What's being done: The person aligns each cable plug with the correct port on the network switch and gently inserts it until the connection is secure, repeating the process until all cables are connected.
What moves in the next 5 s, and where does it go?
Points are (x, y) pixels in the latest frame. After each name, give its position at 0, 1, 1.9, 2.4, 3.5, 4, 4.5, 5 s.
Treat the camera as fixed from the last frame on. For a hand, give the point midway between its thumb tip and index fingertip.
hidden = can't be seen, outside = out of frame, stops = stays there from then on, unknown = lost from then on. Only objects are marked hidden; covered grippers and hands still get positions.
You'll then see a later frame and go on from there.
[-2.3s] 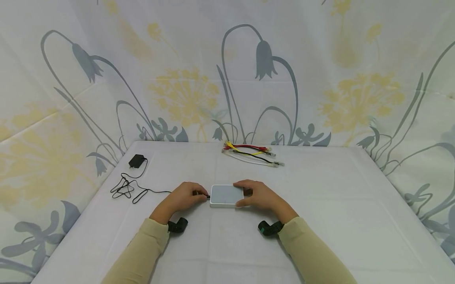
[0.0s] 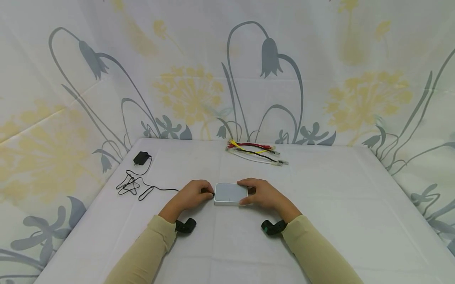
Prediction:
white network switch: (231, 194) (231, 194) (231, 192) (228, 191) (225, 188) (217, 184) (209, 180) (205, 177)
black power adapter with cord: (136, 182) (137, 183) (149, 177) stops
left hand: (215, 194) (216, 194) (221, 192) (218, 188) (226, 188) (221, 184) (215, 179) (212, 176)
right hand: (240, 192) (240, 192) (240, 191) (239, 193) (233, 193) (223, 188) (215, 182) (210, 179)

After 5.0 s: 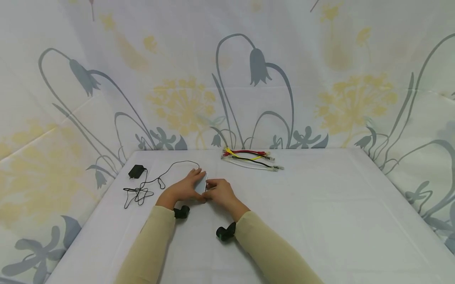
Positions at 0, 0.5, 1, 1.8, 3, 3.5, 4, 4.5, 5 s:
white ethernet cable: (249, 167) (249, 167) (249, 167) (253, 168) (258, 180) (258, 181) (257, 182) (256, 183) (251, 185)
right hand: (206, 188) (207, 188) (215, 180) (227, 170) (230, 176) (231, 178) (228, 176) (226, 181) (222, 186)

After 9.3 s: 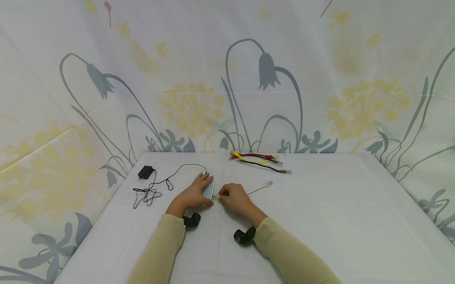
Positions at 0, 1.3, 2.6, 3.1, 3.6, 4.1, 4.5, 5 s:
white ethernet cable: (249, 193) (249, 196) (251, 200) (236, 199) stops
right hand: (220, 196) (219, 195) (221, 196) (223, 194) (229, 186) (234, 176) (239, 169) (242, 167)

